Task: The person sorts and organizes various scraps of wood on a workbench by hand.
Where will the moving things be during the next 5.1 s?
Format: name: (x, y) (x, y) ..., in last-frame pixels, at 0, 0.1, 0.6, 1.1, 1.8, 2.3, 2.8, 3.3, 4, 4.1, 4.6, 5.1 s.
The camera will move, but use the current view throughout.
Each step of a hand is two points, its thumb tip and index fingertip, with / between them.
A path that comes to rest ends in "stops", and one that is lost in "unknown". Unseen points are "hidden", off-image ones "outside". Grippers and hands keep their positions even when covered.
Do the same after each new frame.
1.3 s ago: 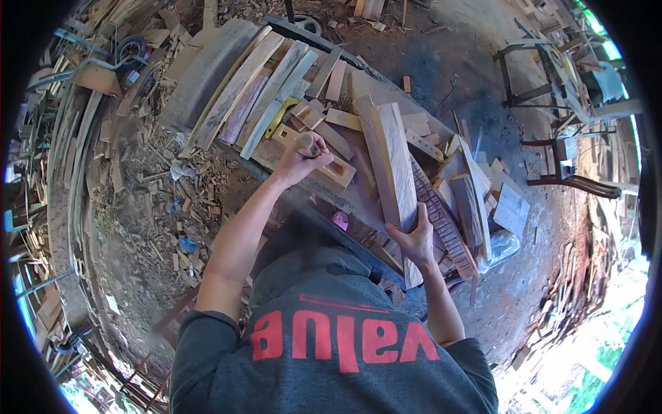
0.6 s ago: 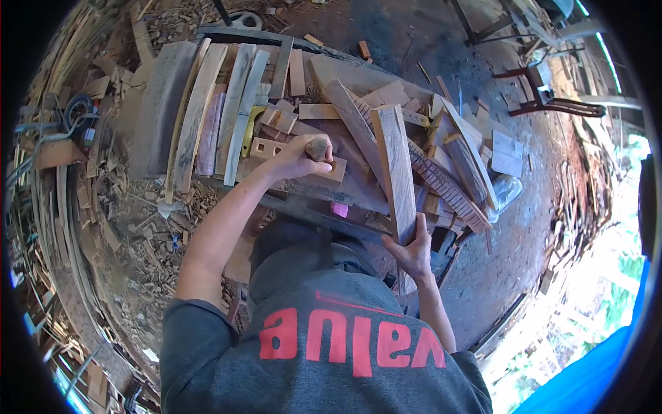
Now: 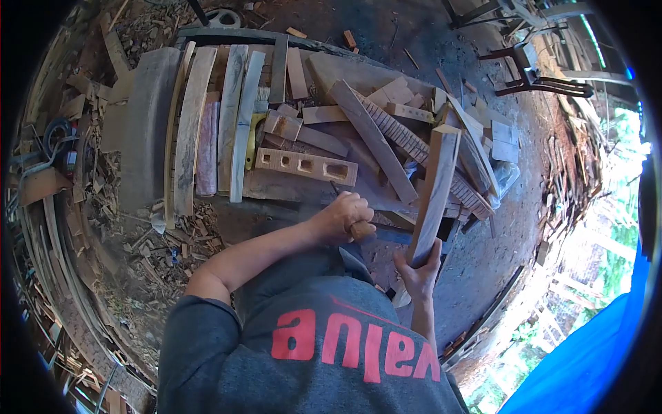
wooden-handled chisel: (352, 214) (350, 215) (348, 214) (351, 207) (353, 203) (345, 205) (347, 197) (321, 145) (333, 166) (339, 167) (337, 178) (320, 188)
long thick wooden beam: (431, 207) (433, 209) (434, 210) (484, 264) (463, 280) (397, 209) (417, 240) (418, 199) (428, 191) (428, 182) (403, 156) (401, 157)
left hand: (372, 231)/(362, 224) (370, 233)/(361, 227) (366, 230)/(357, 223) (365, 214)/(359, 209) (365, 213)/(362, 204) (364, 213)/(351, 206) (363, 205)/(351, 195) (346, 161)/(331, 158) (351, 181)/(343, 173) (353, 181)/(348, 174) (350, 189)/(348, 180) (336, 195)/(335, 188)
right hand: (396, 254)/(421, 240) (395, 255)/(421, 242) (394, 262)/(419, 251) (400, 272)/(421, 257) (401, 269)/(418, 259) (396, 255)/(411, 240) (395, 259)/(408, 244) (405, 246)/(426, 229) (431, 235)/(445, 213) (435, 234)/(451, 206) (432, 231)/(449, 195) (413, 212)/(427, 185)

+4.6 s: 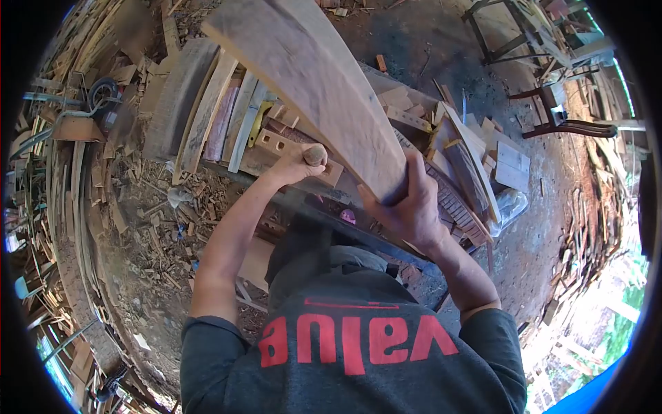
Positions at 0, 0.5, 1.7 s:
wooden-handled chisel: (313, 156) (292, 158) hidden
long thick wooden beam: (336, 109) (363, 135) (314, 181)
left hand: (323, 169)/(323, 161) (305, 168)/(305, 161) (300, 178)/(301, 162)
right hand: (370, 193)/(388, 155) (372, 191)/(391, 167) (349, 202)/(345, 168)

